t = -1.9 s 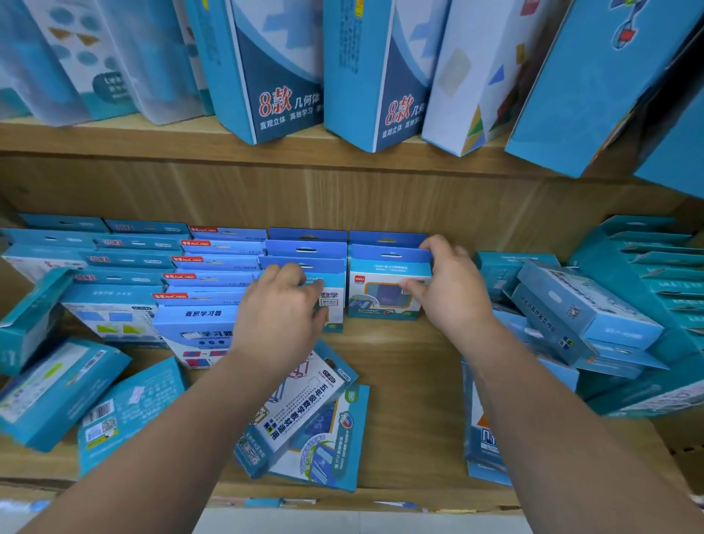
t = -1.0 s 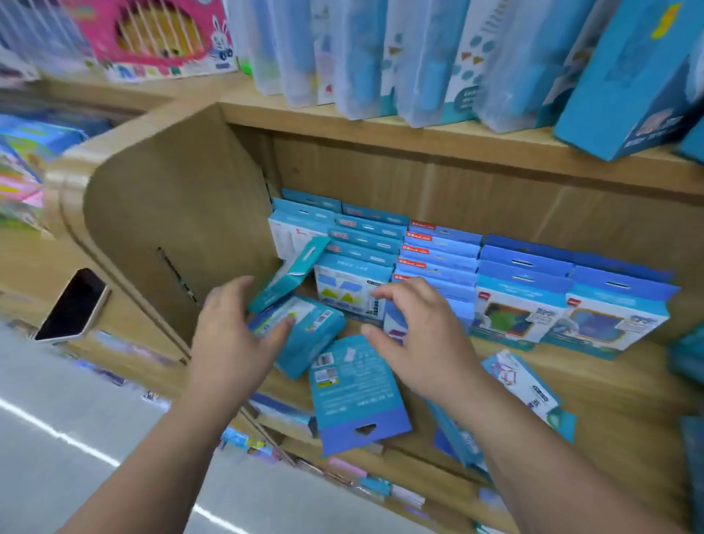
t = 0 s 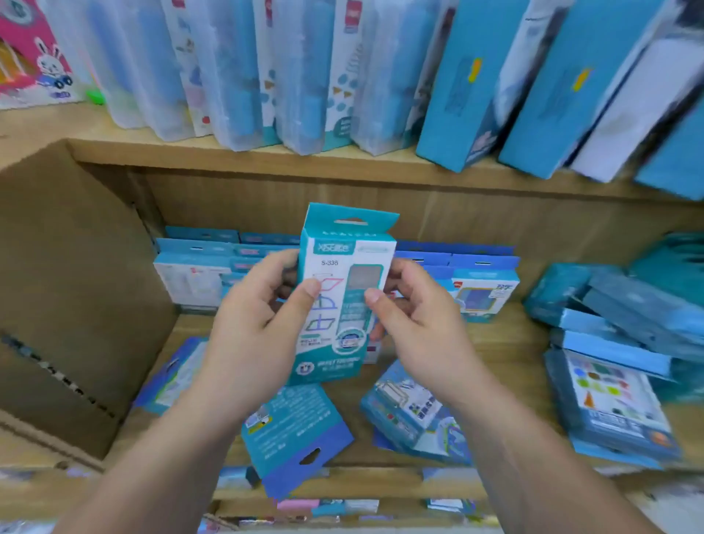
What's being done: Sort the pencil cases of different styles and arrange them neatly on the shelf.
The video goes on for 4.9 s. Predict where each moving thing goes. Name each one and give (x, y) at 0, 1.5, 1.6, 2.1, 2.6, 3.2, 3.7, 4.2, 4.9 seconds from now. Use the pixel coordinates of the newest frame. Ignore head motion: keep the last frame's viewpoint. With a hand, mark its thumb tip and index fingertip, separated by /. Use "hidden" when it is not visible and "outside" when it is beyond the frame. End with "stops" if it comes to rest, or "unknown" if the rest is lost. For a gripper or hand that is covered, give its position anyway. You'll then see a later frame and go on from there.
tall teal and white box with window: (342, 297) outside outside outside outside stops
teal Deli box with blue picture: (176, 374) (176, 374) (176, 374) (176, 374) (176, 374) (176, 374) (223, 360) (229, 367) (231, 391)
teal Deli box with green circle: (294, 435) (294, 435) (294, 435) (294, 435) (294, 435) (294, 435) (302, 420) (287, 408) (304, 377)
left hand: (318, 279)/(331, 261) outside outside outside outside (512, 373)/(500, 357) (264, 401)/(233, 379) (217, 418)/(212, 374) (172, 405)/(148, 379)
right hand: (367, 291)/(362, 273) outside outside outside outside (572, 386)/(553, 350) (320, 432)/(321, 382) (306, 441)/(277, 412) (307, 343)/(306, 338)

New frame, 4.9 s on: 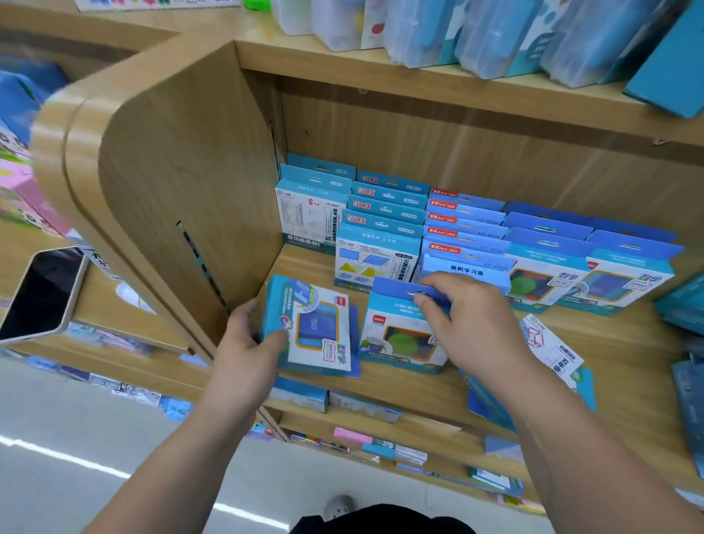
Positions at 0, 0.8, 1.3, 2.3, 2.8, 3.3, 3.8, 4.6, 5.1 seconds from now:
teal Deli box with blue picture: (311, 326) (329, 345) (377, 340) (502, 322) (547, 318) outside (674, 302) (613, 291) (647, 293)
teal Deli box with green circle: (404, 327) (422, 325) (555, 280) (591, 296) (551, 287) (566, 291) (584, 295) stops
light blue box with prism drawings: (544, 355) (544, 355) (544, 355) (544, 355) (544, 355) (544, 355) (544, 355) (544, 355) (534, 376)
left hand: (283, 326)/(262, 298) (335, 395)/(322, 295) (379, 385)/(364, 274) (546, 359)/(439, 261) (590, 366)/(482, 252) outside/(647, 204) (550, 305)/(521, 280) (489, 315)/(485, 262) (537, 375)/(503, 348)
right hand: (417, 294)/(414, 288) (428, 341)/(445, 296) (561, 302)/(597, 260) (598, 304)/(615, 265) (571, 292)/(589, 254) outside (703, 306)/outside (645, 292)/(695, 266) (595, 352)/(592, 345)

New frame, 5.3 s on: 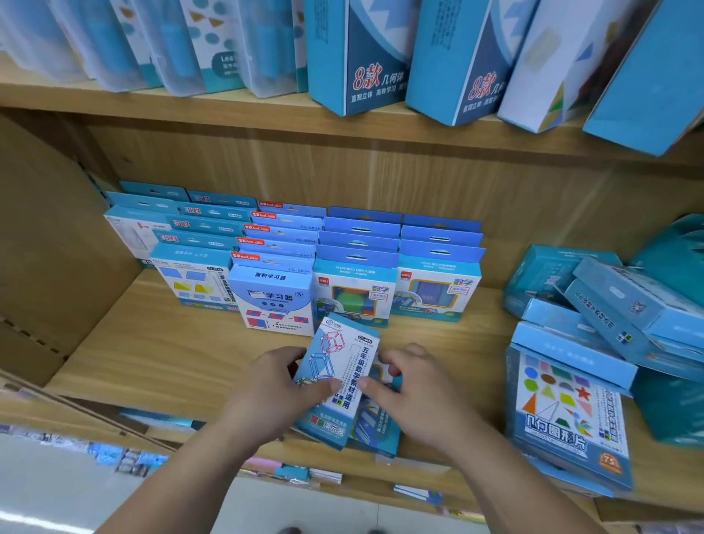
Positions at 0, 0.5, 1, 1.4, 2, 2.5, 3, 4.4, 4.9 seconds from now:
light blue box with prism drawings: (337, 378) (399, 354) (450, 342) (453, 341) (423, 338) (355, 334) (329, 312) (267, 312) (267, 312)
teal Deli box with blue picture: (377, 422) (377, 422) (365, 397) (362, 396) (345, 384) (281, 428) (259, 389) (464, 313) (438, 299)
periwinkle and white learning kit box: (273, 297) (273, 297) (273, 297) (273, 297) (273, 297) (261, 314) (255, 301) hidden hidden
left hand: (342, 380)/(325, 360) (404, 377)/(384, 331) (386, 414)/(320, 358) (383, 434)/(328, 366) (379, 439)/(309, 344) (266, 498)/(263, 370) (239, 452)/(247, 335) (393, 361)/(380, 297) (392, 357)/(379, 295)
right hand: (359, 374)/(368, 363) (422, 348)/(429, 320) (464, 351)/(483, 317) (466, 350)/(483, 318) (436, 352)/(448, 327) (366, 347)/(374, 316) (333, 329)/(347, 300) (476, 310)/(492, 286) (464, 297)/(483, 273)

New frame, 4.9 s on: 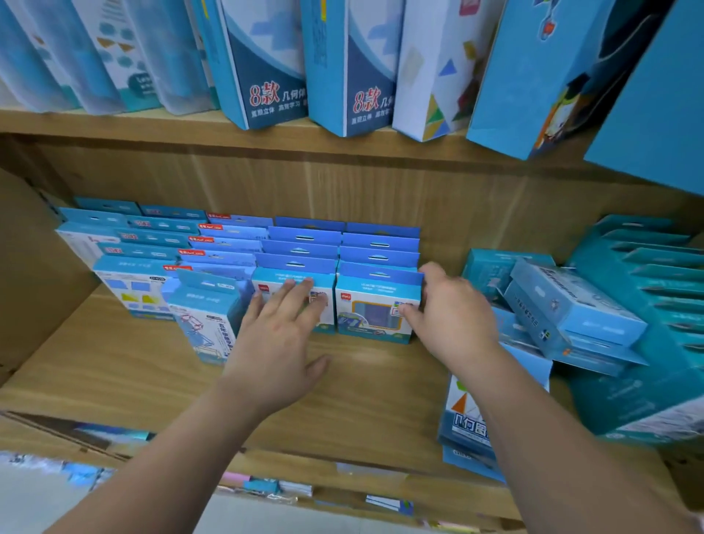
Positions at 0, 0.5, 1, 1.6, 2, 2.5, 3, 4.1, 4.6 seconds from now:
slim blue geometric shapes box: (528, 363) (528, 363) (528, 363) (512, 358) (536, 357) (497, 362) (428, 344) (286, 344) (343, 379)
stack of blue geometric shapes boxes: (471, 418) (471, 418) (471, 418) (471, 418) (505, 440) (483, 446) (435, 427) (349, 395) (395, 394)
left hand: (329, 361)/(319, 300) (380, 362)/(371, 316) (466, 339)/(447, 312) (490, 356)/(487, 332) (483, 355)/(488, 328) (459, 368)/(461, 343) (396, 356)/(389, 333) (290, 366)/(260, 368) (353, 351)/(316, 320)
right hand: (400, 300)/(418, 277) (458, 301)/(463, 287) (537, 388)/(584, 350) (538, 397)/(551, 371) (534, 407)/(561, 374) (511, 452)/(513, 404) (451, 427)/(456, 378) (364, 380)/(378, 341) (461, 359)/(476, 329)

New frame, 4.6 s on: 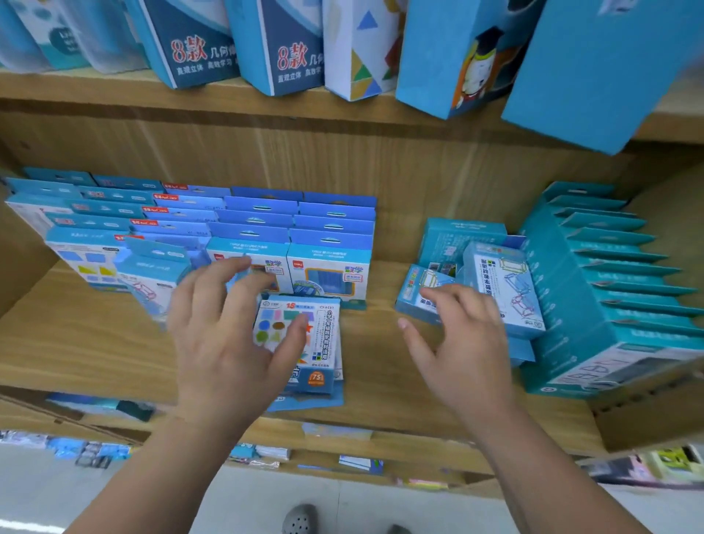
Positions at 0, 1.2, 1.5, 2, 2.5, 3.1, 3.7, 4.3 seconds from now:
slim blue geometric shapes box: (284, 336) (240, 314) stops
light blue box with prism drawings: (504, 286) (461, 331) (429, 380) (443, 332) (422, 340) (433, 335) (475, 334) (471, 333)
light blue box with prism drawings: (515, 346) (439, 391) (437, 337) (433, 289) (430, 292) (432, 280) (398, 319) (416, 308)
left hand: (296, 310)/(260, 281) (457, 333)/(449, 323) (445, 386)/(442, 311) (443, 350)/(405, 252) (420, 354)/(411, 286) (437, 280)/(417, 285) (388, 302)/(384, 267) (401, 348)/(400, 290)
right hand: (406, 319)/(424, 292) (495, 349)/(526, 301) (449, 404)/(452, 299) (451, 367)/(478, 305) (428, 378)/(449, 299) (436, 339)/(454, 294) (476, 323)/(494, 303) (489, 302)/(482, 288)

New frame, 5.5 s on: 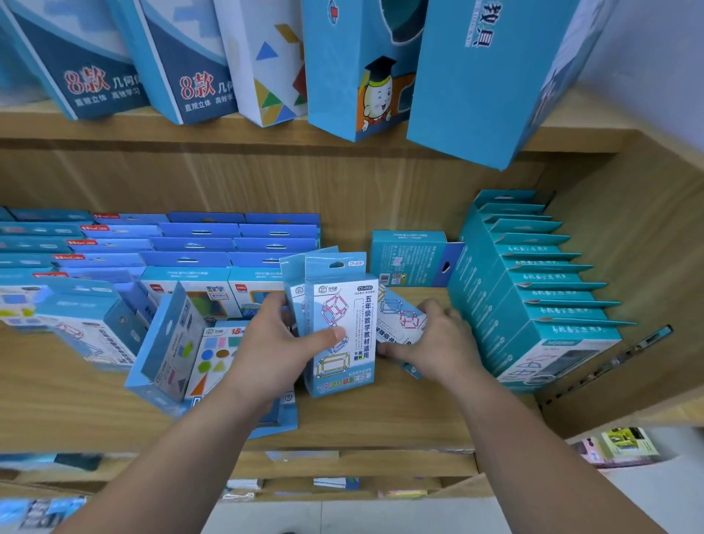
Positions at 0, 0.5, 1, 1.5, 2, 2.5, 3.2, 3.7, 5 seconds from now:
light blue box with prism drawings: (340, 326) (328, 311) (372, 315) (356, 333) (347, 299) (283, 279) (240, 296) (228, 291) (218, 214)
light blue box with prism drawings: (297, 288) (279, 278) (347, 288) (344, 279) (349, 263) (282, 234) (241, 245) (227, 245) (189, 161)
light blue box with prism drawings: (398, 320) (406, 329) (410, 372) (402, 368) (379, 350) (330, 330) (300, 332) (292, 329) (290, 258)
teal Deli box with green circle: (415, 259) (415, 259) (415, 259) (415, 259) (415, 259) (411, 257) (403, 292) (405, 282) (349, 346)
left hand: (342, 330)/(314, 301) (328, 315)/(294, 289) (373, 354)/(349, 302) (363, 359)/(348, 307) (378, 365)/(344, 293) (333, 336)/(298, 286) (294, 326)/(271, 292) (287, 321)/(260, 287) (300, 258)/(215, 184)
right hand: (374, 348)/(414, 319) (407, 335)/(439, 270) (408, 362)/(405, 312) (391, 364)/(407, 325) (380, 333)/(393, 297) (382, 274)/(399, 224) (382, 332)/(397, 332) (399, 307)/(405, 268) (373, 359)/(367, 332)

